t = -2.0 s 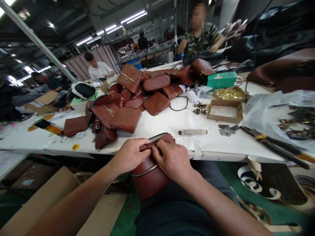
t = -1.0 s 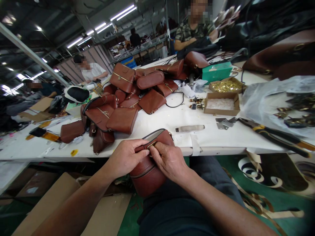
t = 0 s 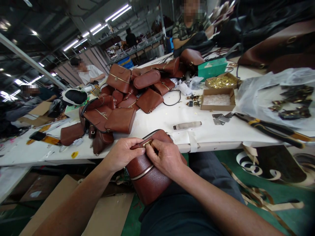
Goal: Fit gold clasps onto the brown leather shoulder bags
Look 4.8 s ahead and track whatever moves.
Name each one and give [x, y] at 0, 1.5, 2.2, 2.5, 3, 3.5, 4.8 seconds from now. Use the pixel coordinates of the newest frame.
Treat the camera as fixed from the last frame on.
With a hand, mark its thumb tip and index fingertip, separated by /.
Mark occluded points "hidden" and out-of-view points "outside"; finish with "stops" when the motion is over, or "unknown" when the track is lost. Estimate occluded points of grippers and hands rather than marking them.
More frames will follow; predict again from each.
brown leather shoulder bag: [152, 170] [155, 153] [162, 147] stops
small metal backing plate: hidden hidden hidden hidden [217, 119] [204, 122] [175, 148]
left hand: [146, 150]/[150, 144] [171, 193]/[175, 173] [174, 161]/[180, 151] [173, 163]/[179, 152] [176, 165]/[176, 152] stops
right hand: [148, 145]/[153, 154] [172, 155]/[172, 153] [182, 147]/[185, 152] [209, 135]/[210, 137] [222, 119]/[221, 119] [211, 119]/[212, 119] [176, 147]/[176, 146]

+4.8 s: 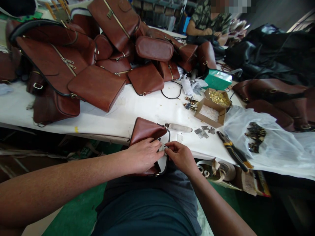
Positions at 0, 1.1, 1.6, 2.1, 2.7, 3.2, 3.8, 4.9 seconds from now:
brown leather shoulder bag: [148, 143] [149, 143] [148, 144] [147, 145] [148, 170] [181, 172] [174, 170] [174, 167]
small metal backing plate: [163, 148] [162, 150] [163, 151] [162, 153] [170, 153] [165, 151] [160, 149] [160, 149]
grey-handled hand tool: [179, 128] [175, 137] [183, 142] [173, 145] [181, 159] [171, 148] [177, 142] [178, 143]
left hand: [159, 167]/[162, 154] [158, 162]/[161, 155] [160, 166]/[162, 155] [159, 164]/[162, 155] [172, 179]/[165, 159] [163, 163]/[160, 167] [161, 151]/[159, 158] [162, 151]/[159, 158]
right hand: [165, 148]/[164, 147] [182, 116]/[182, 128] [183, 131]/[182, 141] [171, 136]/[172, 146] [173, 167]/[172, 165] [177, 156]/[173, 154] [175, 133]/[174, 141] [184, 128]/[179, 138]

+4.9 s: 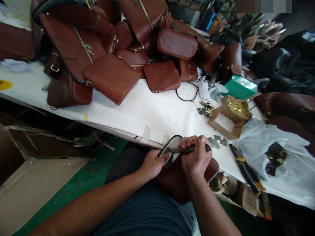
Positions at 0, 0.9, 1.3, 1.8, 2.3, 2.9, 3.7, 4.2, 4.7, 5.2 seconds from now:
brown leather shoulder bag: [180, 174] [179, 175] [182, 177] [181, 179] [170, 181] [175, 181] [161, 171] [159, 171] stops
small metal backing plate: [167, 151] [167, 152] [166, 153] [171, 158] [173, 168] [181, 171] hidden hidden hidden hidden
grey-handled hand tool: [187, 149] [191, 150] [185, 152] [199, 136] [200, 125] stops
strip of tape with tan backing: hidden hidden hidden hidden [237, 194] [231, 197] [217, 197] [216, 195] [218, 198] [213, 196]
left hand: [169, 154]/[165, 161] [171, 160]/[167, 161] [171, 160]/[167, 162] [171, 165]/[169, 165] [175, 174]/[166, 171] [180, 174]/[174, 174] [170, 163]/[180, 163] [173, 168]/[177, 160] [171, 169]/[175, 160] [175, 169]/[174, 164]
right hand: [201, 136]/[192, 145] [199, 148]/[192, 155] [188, 152]/[184, 158] [210, 134]/[206, 141] [247, 185]/[235, 181] [237, 182]/[229, 181] [176, 164]/[177, 168] [174, 160]/[175, 165] [178, 168]/[178, 171] [175, 164]/[175, 168]

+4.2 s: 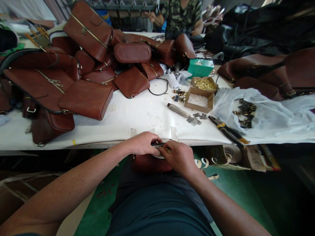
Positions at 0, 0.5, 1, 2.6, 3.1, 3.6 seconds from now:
brown leather shoulder bag: [151, 161] [152, 162] [149, 162] [165, 171] [226, 130] outside
strip of tape with tan backing: [203, 162] [206, 163] [203, 164] [224, 168] [232, 180] [244, 172]
left hand: [160, 154]/[164, 147] [160, 155]/[162, 147] [163, 154]/[163, 151] [169, 164]/[169, 165] unknown
right hand: [161, 148]/[164, 151] [166, 152]/[167, 155] [163, 151]/[164, 154] [175, 167]/[179, 170] [239, 187]/[231, 185] [257, 174]/[242, 181]

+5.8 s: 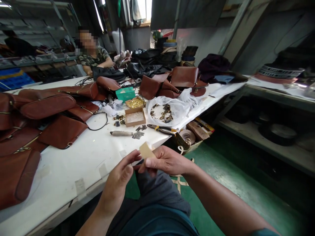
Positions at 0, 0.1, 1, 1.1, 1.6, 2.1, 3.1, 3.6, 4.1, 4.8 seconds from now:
strip of tape with tan backing: [147, 153] [141, 157] [111, 172] [99, 175] [103, 167] [141, 187] [114, 193] [87, 187] [109, 200] [142, 158]
right hand: [146, 164]/[142, 176] [141, 180]/[143, 186] [122, 189]/[122, 169] [127, 183]/[125, 188] [122, 193]/[120, 170] [131, 214]/[131, 233] [123, 181]/[120, 189] [125, 181]/[120, 183] [133, 212]/[127, 206] [156, 166]/[154, 157]

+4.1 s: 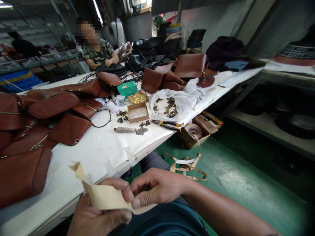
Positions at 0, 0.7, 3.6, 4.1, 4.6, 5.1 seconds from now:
strip of tape with tan backing: [111, 199] [146, 155] hidden hidden hidden hidden
brown leather shoulder bag: [69, 129] [69, 129] [69, 129] [76, 150] [83, 174] [75, 168]
gold clasp: hidden hidden hidden hidden [97, 155] [88, 161]
right hand: [135, 213]/[130, 204] [160, 163]/[159, 154] unknown

